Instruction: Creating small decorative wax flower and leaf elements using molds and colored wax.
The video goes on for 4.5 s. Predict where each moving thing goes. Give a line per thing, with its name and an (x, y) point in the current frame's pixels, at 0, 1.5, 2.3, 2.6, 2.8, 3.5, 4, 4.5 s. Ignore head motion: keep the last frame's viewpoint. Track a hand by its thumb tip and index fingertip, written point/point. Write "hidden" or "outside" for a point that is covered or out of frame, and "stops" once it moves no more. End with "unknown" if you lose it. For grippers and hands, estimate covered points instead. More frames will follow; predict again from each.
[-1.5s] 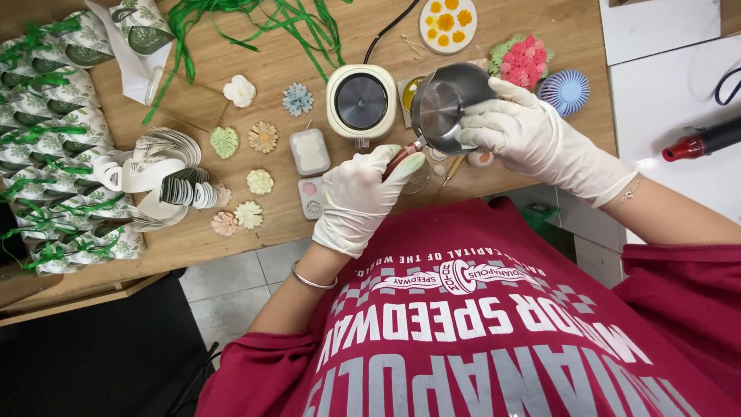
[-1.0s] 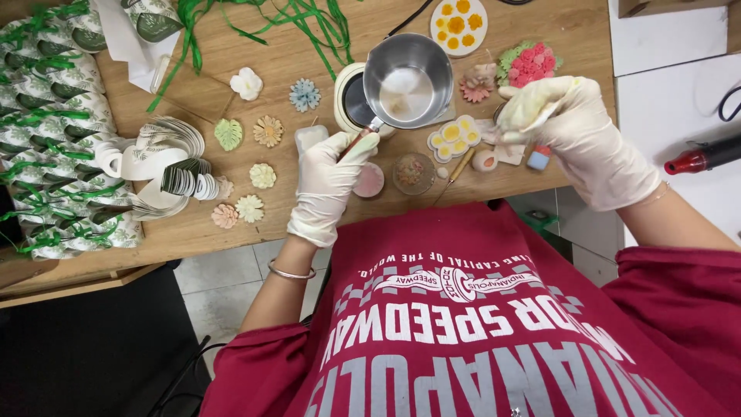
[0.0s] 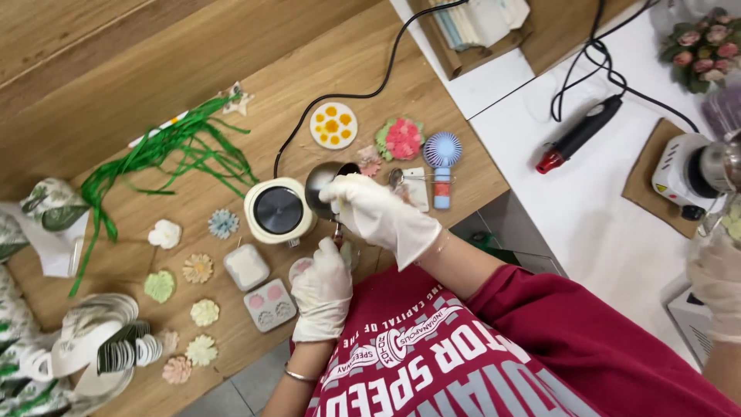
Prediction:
crumpled yellow-stained tissue: hidden hidden (348, 212) (356, 168) (353, 154) (366, 195) (376, 221) (368, 229)
right hand: (327, 196)/(329, 195) (338, 206)/(323, 198) (341, 217)/(344, 207) (359, 174)/(350, 168) (349, 160)/(342, 155) (355, 186)/(364, 206) (376, 205)/(362, 214) (356, 222)/(345, 226)

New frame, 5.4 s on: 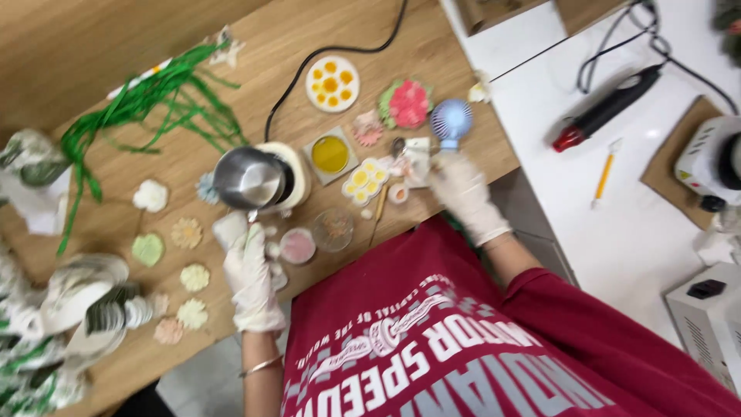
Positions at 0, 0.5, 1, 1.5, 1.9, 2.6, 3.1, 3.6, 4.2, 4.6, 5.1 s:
small steel pot with wooden handle: (250, 181) (260, 177) (286, 175) (276, 174) stops
white wax tablet: (417, 158) (417, 158) (424, 141) (434, 161) (392, 211) (344, 184) (391, 174) (361, 211) (362, 222) (325, 203) (282, 175)
left hand: (256, 228)/(270, 231) (275, 223)/(286, 224) (307, 213)/(303, 215) (292, 216)/(262, 189) (391, 204)/(380, 180) (336, 188)/(329, 171) (267, 164)/(250, 140) (369, 224)/(365, 202) (360, 227)/(358, 219) (328, 208)/(310, 193) (291, 194)/(267, 172)
right hand: (428, 174)/(434, 168) (420, 166)/(413, 137) (409, 154)/(451, 132) (447, 158)/(455, 131) (391, 185)/(388, 178) (329, 181)/(343, 179) (396, 165)/(386, 154) (363, 219)/(362, 205) (350, 228)/(343, 208) (375, 187)/(364, 176) (453, 181)/(440, 180)

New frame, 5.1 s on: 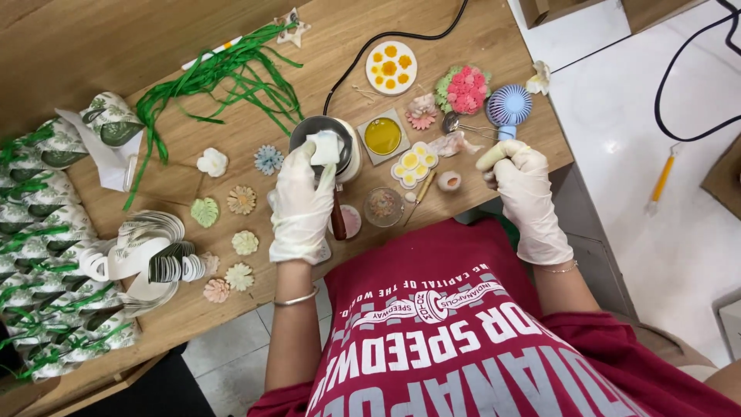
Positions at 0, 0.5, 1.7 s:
small metal spoon: (457, 123) (457, 123) (345, 143)
left hand: (333, 166)/(312, 143) (317, 229)/(300, 215) (331, 235)/(310, 226)
right hand: (497, 166)/(483, 164) (495, 156)/(492, 169) (380, 152)/(373, 138)

